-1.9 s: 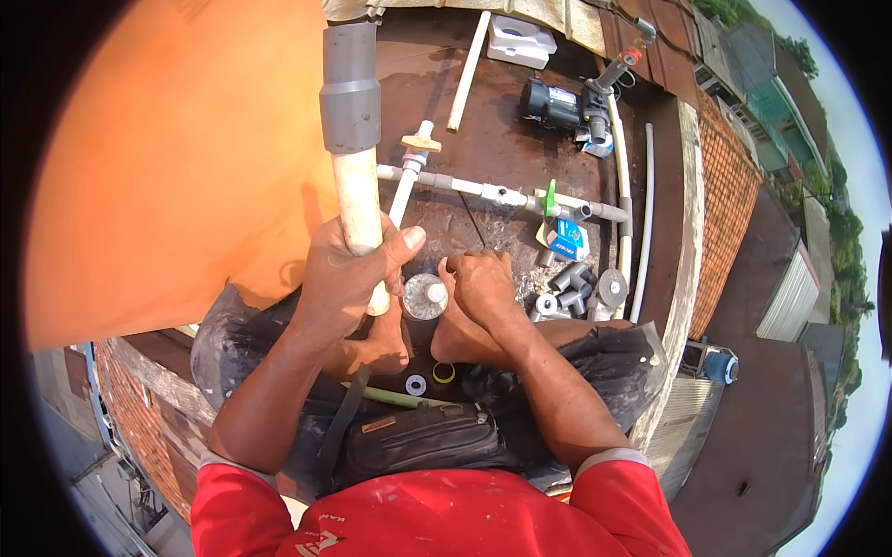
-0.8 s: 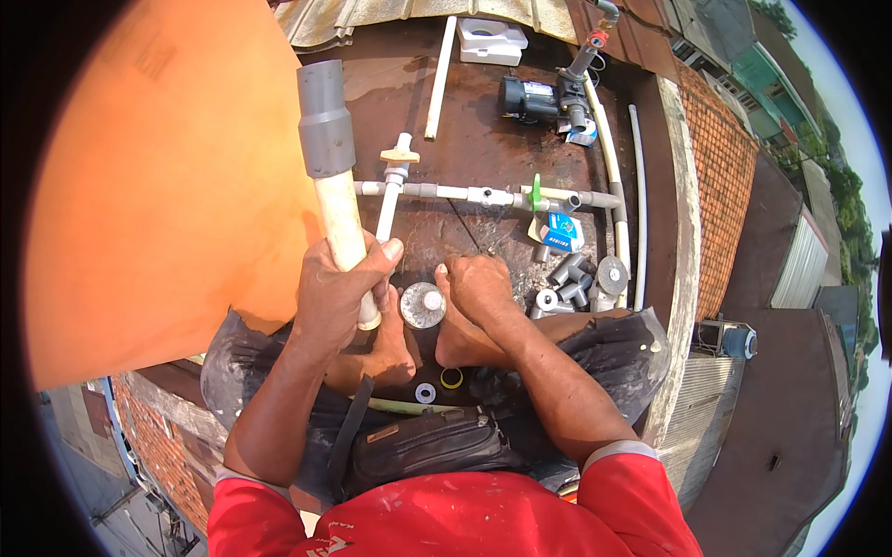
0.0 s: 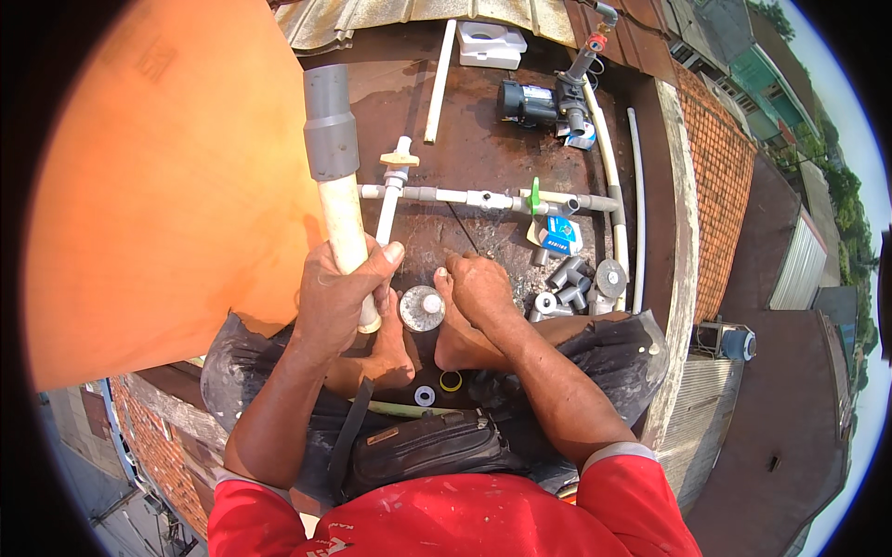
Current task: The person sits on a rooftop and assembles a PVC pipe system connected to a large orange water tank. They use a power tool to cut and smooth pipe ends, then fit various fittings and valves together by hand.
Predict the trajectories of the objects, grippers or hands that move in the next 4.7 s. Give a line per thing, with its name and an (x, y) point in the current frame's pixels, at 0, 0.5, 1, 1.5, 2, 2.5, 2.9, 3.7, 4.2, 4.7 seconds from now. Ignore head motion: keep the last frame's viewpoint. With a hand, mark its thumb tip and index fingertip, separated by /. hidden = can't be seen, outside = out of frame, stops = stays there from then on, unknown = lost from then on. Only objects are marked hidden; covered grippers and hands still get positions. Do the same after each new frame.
cream PVC pipe with gray reducer: (337, 188) (340, 186) (342, 188) (345, 188) (349, 189) (350, 189) (346, 191) (345, 194) (352, 193) (360, 193)
right hand: (442, 273)/(451, 265) (435, 269)/(451, 269) (442, 265)/(454, 260) (440, 275)/(454, 283) (440, 271)/(453, 277) (441, 273)/(455, 281) (441, 273)/(455, 276) (437, 273)/(448, 273) (441, 275)/(453, 272) (442, 271)/(457, 269)

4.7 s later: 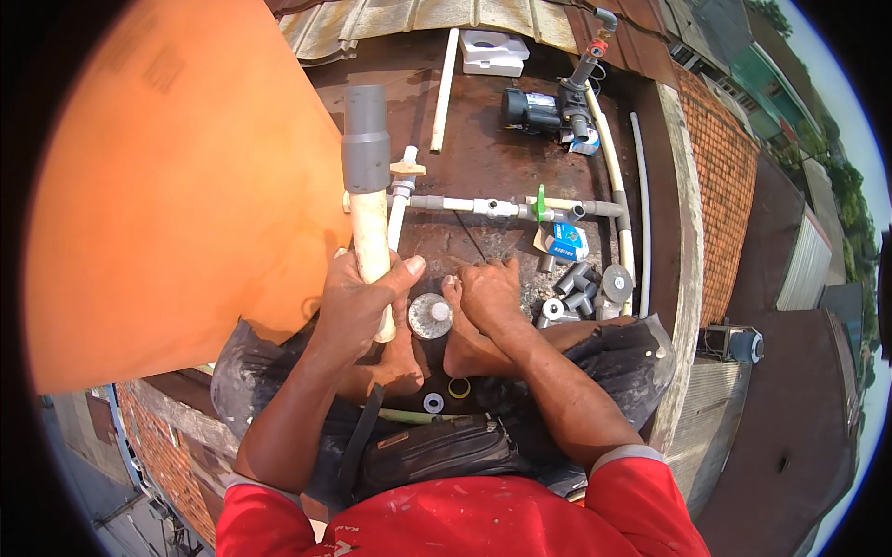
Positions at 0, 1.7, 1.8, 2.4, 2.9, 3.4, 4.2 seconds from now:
cream PVC pipe with gray reducer: (368, 203) (435, 235) (432, 235) (432, 260) (443, 267) (601, 93) (484, 211)
cordless angle grinder: (612, 299) (612, 299) (612, 299) (612, 299) (612, 299) (612, 299) (606, 330)
left hand: (413, 258)/(401, 269) (401, 266)/(385, 262) (387, 267)/(377, 259) (402, 262)/(399, 258) (415, 270)/(411, 261) (550, 150)/(524, 145) (478, 249)/(463, 248)
right hand: (449, 278)/(464, 277) (503, 229)/(501, 177) (509, 251)/(493, 193) (498, 273)/(501, 255) (497, 283)/(504, 271) (606, 184)/(621, 169) (593, 345)/(595, 345)

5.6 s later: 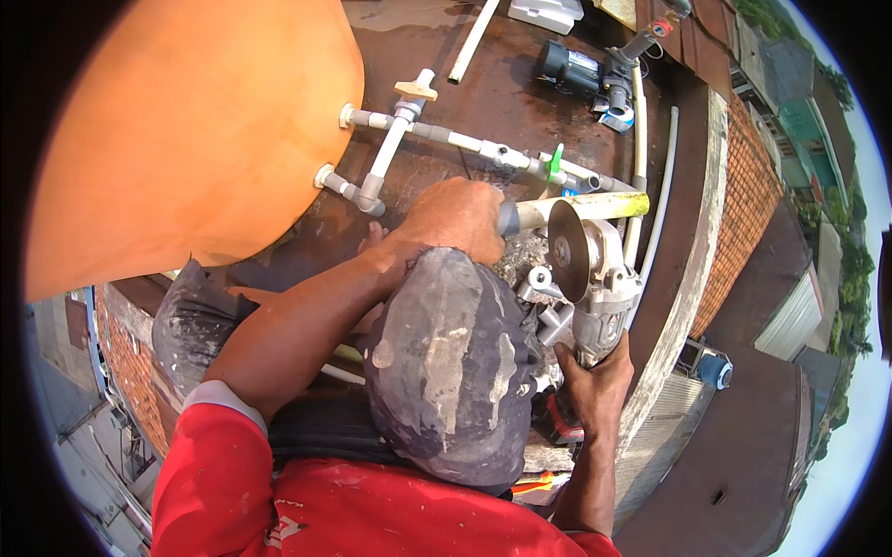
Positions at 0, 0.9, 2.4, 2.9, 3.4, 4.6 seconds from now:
left hand: (480, 239)/(484, 226) (483, 245)/(485, 226) (479, 238)/(481, 220) (479, 245)/(481, 220) (498, 242)/(491, 221) (502, 247)/(496, 224)

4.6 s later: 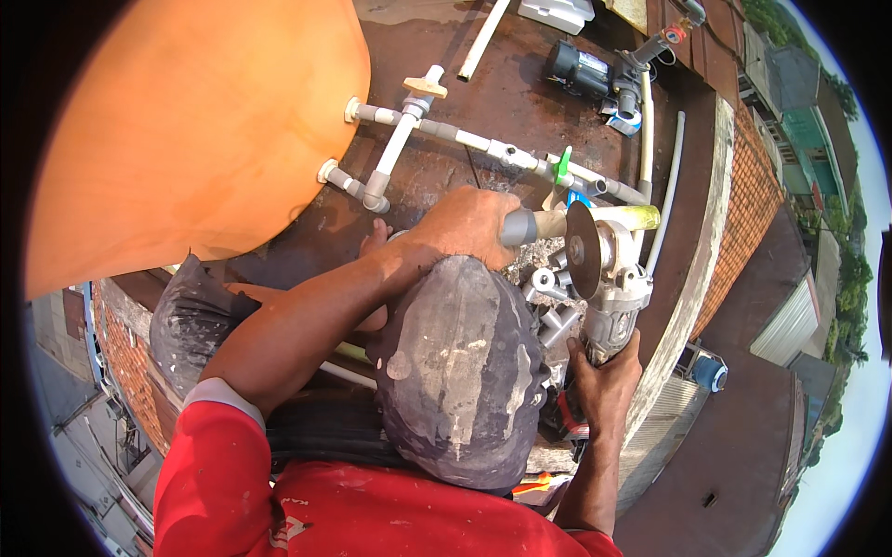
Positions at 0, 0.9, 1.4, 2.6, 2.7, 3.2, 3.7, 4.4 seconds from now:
cream PVC pipe with gray reducer: (539, 224) (539, 215) (541, 221) (542, 215) (543, 214) (542, 220) (534, 223) (519, 224)
cordless angle grinder: (615, 311) (623, 312) (617, 310) (618, 308) (618, 308) (615, 309) (610, 309) (588, 316)
left hand: (511, 250)/(505, 226) (523, 250)/(502, 220) (517, 254)/(504, 228) (512, 240)/(507, 212) (511, 241)/(507, 212) (513, 242)/(508, 214) (517, 244)/(511, 214) (528, 256)/(525, 227)

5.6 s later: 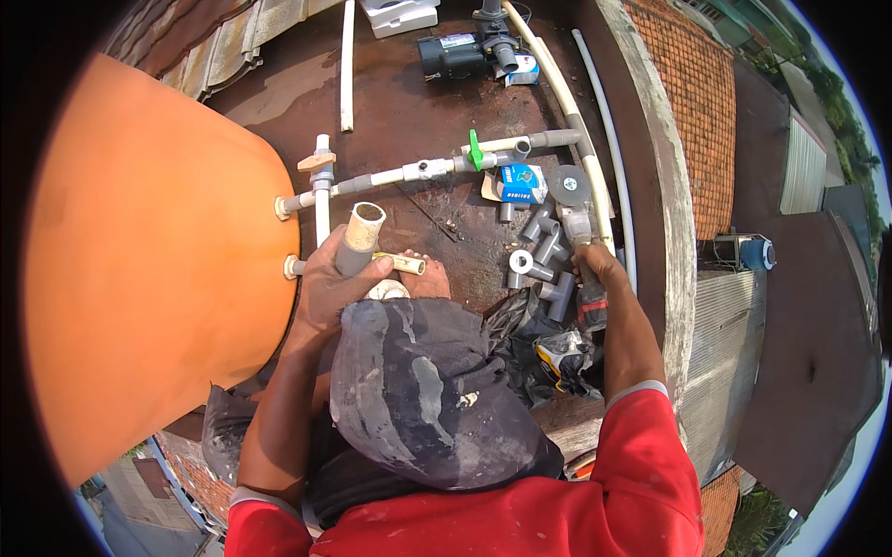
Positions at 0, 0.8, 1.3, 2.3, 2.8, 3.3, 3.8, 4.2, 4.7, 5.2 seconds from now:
cream PVC pipe with gray reducer: (357, 245) (389, 232) (399, 236) (277, 278) (313, 293) (280, 295) (283, 301) (308, 282) (296, 269) (295, 274)
cordless angle grinder: (580, 240) (566, 206) stops
PVC glue can: (387, 292) (387, 292) (387, 292) (387, 292) (387, 292) (387, 292) (372, 311) (359, 318) stops
white glue cap with brush: hidden hidden hidden hidden (334, 350) (401, 292) (409, 287) (435, 256) (326, 239) (292, 241)
left hand: (386, 258)/(374, 242) (416, 254)/(404, 237) (407, 264)/(383, 247) (298, 304)/(291, 293) (311, 341)/(306, 317) (283, 322)/(260, 306) (292, 325)/(269, 309) (315, 302)/(304, 296) (309, 286)/(306, 292) (301, 299)/(283, 285)
right hand: (573, 255)/(572, 256) (545, 214)/(553, 200) (456, 197)/(463, 201) (555, 224)/(566, 226) (358, 282)/(359, 255) (393, 293)/(417, 275) (411, 286)/(414, 276) (442, 260)/(447, 248) (343, 240)/(345, 220) (315, 236)/(315, 204)

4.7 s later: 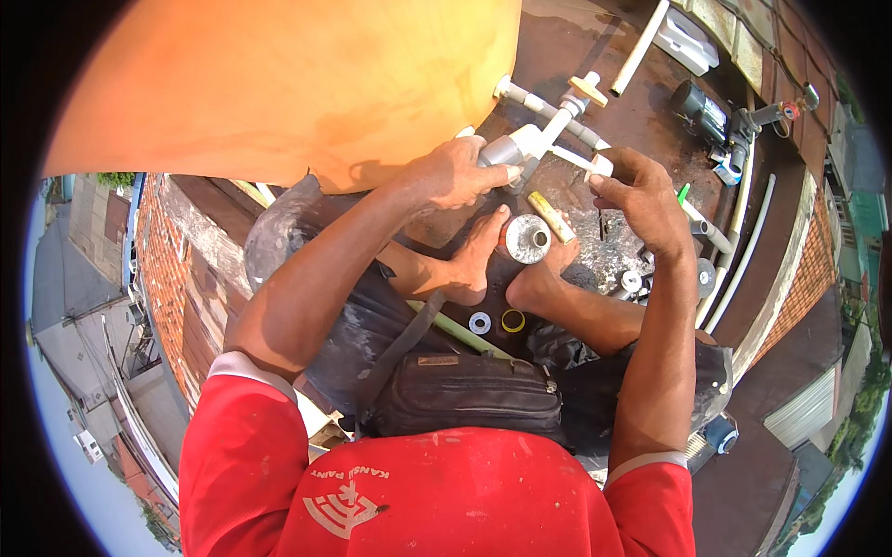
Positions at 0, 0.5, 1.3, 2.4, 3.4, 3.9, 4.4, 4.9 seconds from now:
cream PVC pipe with gray reducer: (506, 149) (511, 154) (511, 129) (493, 115) (513, 157) (519, 150) (520, 120) (527, 119)
white glue cap with brush: (595, 166) (594, 145) (614, 110) (575, 227) (612, 199) (612, 154) (570, 227) (543, 241)
left hand: (516, 175)/(483, 172) (499, 178)/(485, 150) (518, 150)/(502, 149) (476, 95)/(514, 132) (504, 137)/(523, 172) (507, 127)/(529, 163) (508, 103)/(529, 135) (515, 101)/(534, 136)
right hand: (595, 177)/(595, 161) (597, 157)/(602, 131) (613, 115)/(613, 103) (573, 230)/(590, 218) (628, 196)/(617, 198) (619, 155)/(619, 160) (566, 234)/(580, 223) (541, 242)/(552, 227)

